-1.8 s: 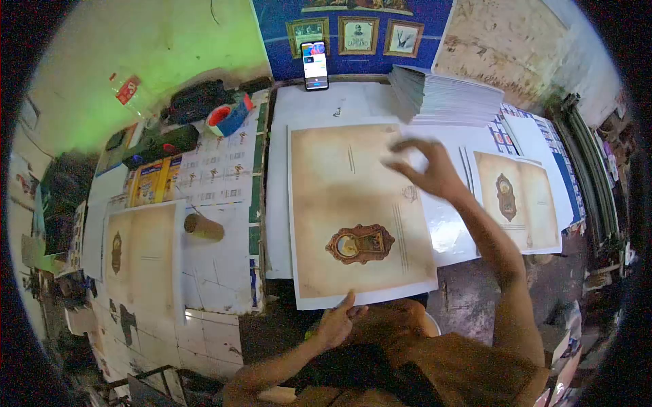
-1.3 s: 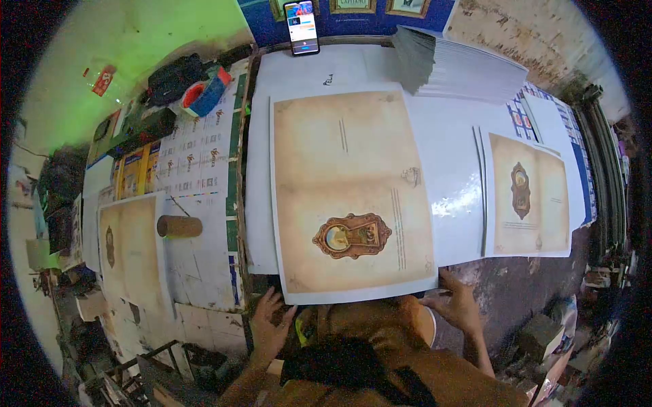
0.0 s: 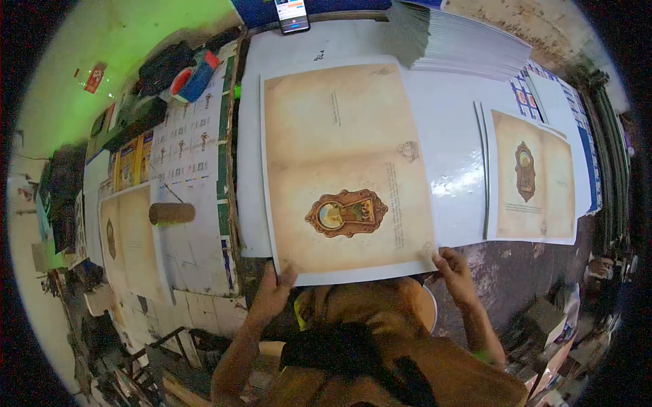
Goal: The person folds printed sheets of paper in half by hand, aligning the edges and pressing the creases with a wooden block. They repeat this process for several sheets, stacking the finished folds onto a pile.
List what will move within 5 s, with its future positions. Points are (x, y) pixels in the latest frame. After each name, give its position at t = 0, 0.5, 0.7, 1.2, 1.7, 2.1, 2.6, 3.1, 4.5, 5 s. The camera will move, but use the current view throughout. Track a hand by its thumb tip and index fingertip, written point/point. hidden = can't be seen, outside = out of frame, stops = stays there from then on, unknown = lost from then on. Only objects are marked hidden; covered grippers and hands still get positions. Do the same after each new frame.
batch of printed sheets with keyhole picture: (346, 171) (346, 170) (346, 170) (346, 169) (347, 169) (346, 170) (349, 191) (351, 199) (361, 214) (361, 213)
left hand: (292, 271)/(286, 263) (293, 285)/(279, 259) (293, 286)/(278, 260) (289, 290)/(281, 267) (275, 265)/(287, 267) (281, 259)/(290, 263) (286, 284)/(291, 282) (288, 268)/(289, 263) (288, 288)/(288, 284) (290, 284)/(294, 282)
right hand: (428, 265)/(430, 258) (427, 275)/(436, 259) (426, 275)/(436, 260) (429, 275)/(437, 256) (444, 248)/(437, 256) (433, 244)/(435, 234) (435, 262)/(427, 260) (440, 270)/(430, 269) (446, 210)/(444, 197) (441, 208)/(439, 195)

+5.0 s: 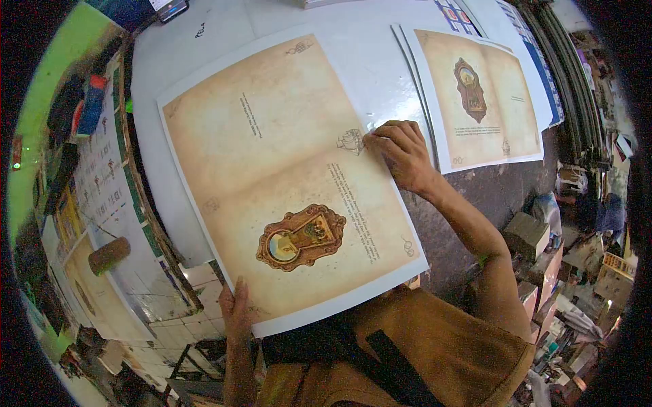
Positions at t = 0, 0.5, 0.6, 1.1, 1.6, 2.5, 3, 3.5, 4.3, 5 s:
batch of printed sheets with keyhole picture: (285, 183) (289, 185) (290, 185) (290, 182) (292, 180) (253, 99) (258, 104) (247, 114) stops
left hand: (241, 283)/(245, 278) (234, 289)/(237, 280) (222, 290)/(226, 279) (208, 251)/(188, 215) (206, 238)/(199, 214) (198, 198)/(189, 201) (198, 182)/(177, 213) (190, 183)/(170, 200) (206, 123)/(177, 103) (228, 122)/(207, 95)
right hand: (377, 153)/(370, 138) (375, 153)/(361, 127) (374, 155)/(361, 130) (370, 161)/(356, 140) (372, 156)/(359, 139) (342, 132)/(357, 103) (332, 122)/(359, 58) (211, 151)/(207, 99) (209, 131)/(222, 71) (240, 125)/(234, 72)

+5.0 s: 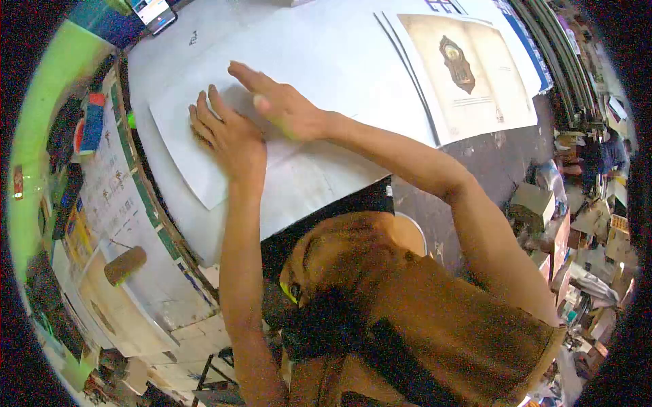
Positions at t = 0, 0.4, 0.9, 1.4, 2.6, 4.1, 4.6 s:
batch of printed sheets with keyhole picture: (250, 117) (250, 117) (250, 117) (250, 117) (250, 117) (337, 130) (293, 49)
left hand: (236, 113)/(213, 89) (234, 109)/(214, 88) (194, 120)/(170, 109) (235, 89)/(205, 88) (160, 165)/(142, 149) (202, 79)/(172, 81) (105, 180)/(92, 167)
right hand: (251, 109)/(238, 64) (304, 92)/(301, 47) (248, 114)/(243, 83) (259, 101)/(255, 84) (234, 123)/(229, 86) (467, 185)/(463, 168) (484, 104)/(481, 87)

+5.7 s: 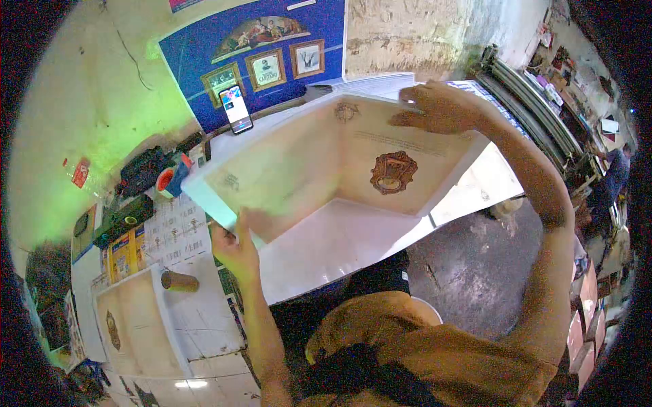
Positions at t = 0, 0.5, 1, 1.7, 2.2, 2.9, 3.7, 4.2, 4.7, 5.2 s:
batch of printed sheets with keyhole picture: (341, 163) (354, 172) (358, 191) (360, 181) (495, 121) (464, 172) hidden hidden (451, 160) (451, 160)
printed sheet with keyhole picture: hidden hidden hidden hidden hidden hidden (441, 164) (439, 169) (435, 165) (429, 174)
brown cylindrical wooden block: (180, 282) (180, 282) (180, 282) (180, 282) (180, 282) (180, 282) (180, 282) (170, 281) (141, 213) (156, 203)
left hand: (245, 214)/(232, 209) (283, 250)/(277, 241) (334, 248)/(309, 231) (277, 236)/(253, 227) (284, 227)/(263, 214) (358, 199)/(352, 187) (444, 212)/(440, 211) (310, 279)/(298, 254) (157, 213)/(146, 216) (184, 230)/(175, 229)
right hand: (397, 127)/(412, 107) (429, 202)/(427, 196) (404, 242)/(409, 227) (370, 133)/(372, 106) (571, 130)/(557, 113) (501, 181)/(498, 185) (464, 213)/(464, 187) (461, 209)/(454, 193) (440, 212)/(440, 193) (433, 220)/(425, 207)

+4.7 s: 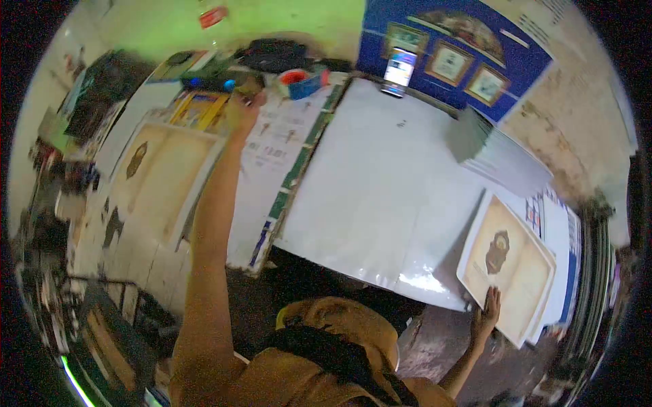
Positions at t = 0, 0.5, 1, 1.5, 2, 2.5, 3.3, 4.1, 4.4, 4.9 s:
printed sheet with keyhole picture: (509, 265) (501, 268) (444, 250) (437, 236) (423, 222) (424, 218) (438, 220) (229, 217) (229, 226) (225, 217)
batch of printed sheets with keyhole picture: hidden hidden hidden hidden hidden (162, 172) (163, 164) (140, 204) (151, 205) (147, 185)
brown cylindrical wooden block: (248, 88) (269, 90) stops
left hand: (265, 100)/(251, 94) (281, 136)/(273, 126) (365, 273)/(363, 278) (359, 247)/(356, 261) (247, 201)/(227, 185) (187, 223)/(174, 214) (159, 213)/(160, 209) (172, 267)/(170, 260) (131, 216)/(119, 217) (138, 189)/(130, 185)
right hand: (479, 303)/(492, 288) (471, 305)/(475, 290) (400, 306)/(404, 285) (397, 288)/(396, 265) (396, 274)/(396, 250) (390, 270)/(385, 251) (409, 264)/(408, 251) (255, 293)/(254, 274) (310, 287)/(319, 291) (316, 275)/(326, 257)

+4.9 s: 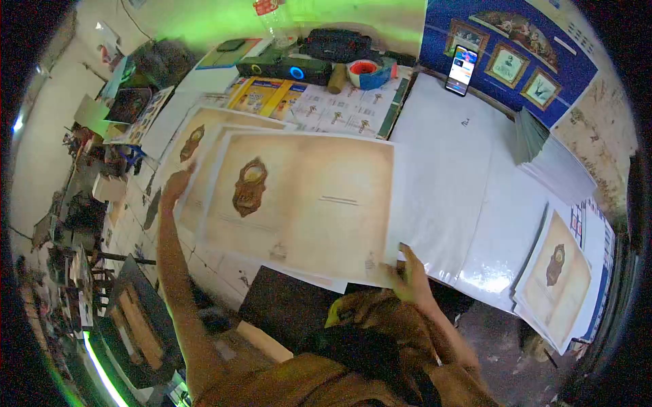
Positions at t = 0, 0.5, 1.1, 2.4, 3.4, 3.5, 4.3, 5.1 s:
printed sheet with keyhole picture: (295, 203) (287, 181) (470, 206) (466, 209) (472, 203) (451, 209) (451, 220) (451, 220)
batch of printed sheets with keyhole picture: (204, 168) (264, 162) (472, 196) (472, 205) (472, 203) (451, 210) (451, 220) (451, 220)
left hand: (193, 171)/(184, 167) (151, 145)/(133, 144) (330, 168)/(314, 142) (388, 186)/(377, 169) (394, 284)/(396, 276) (391, 281)/(394, 277) (367, 284)/(361, 259) (377, 287)/(393, 250)
right hand: (385, 266)/(395, 249) (382, 253)/(378, 246) (536, 271)/(544, 263) (554, 240)/(559, 238) (498, 116)/(512, 89) (464, 129)/(477, 104) (461, 324)/(481, 303) (467, 318)/(481, 300)

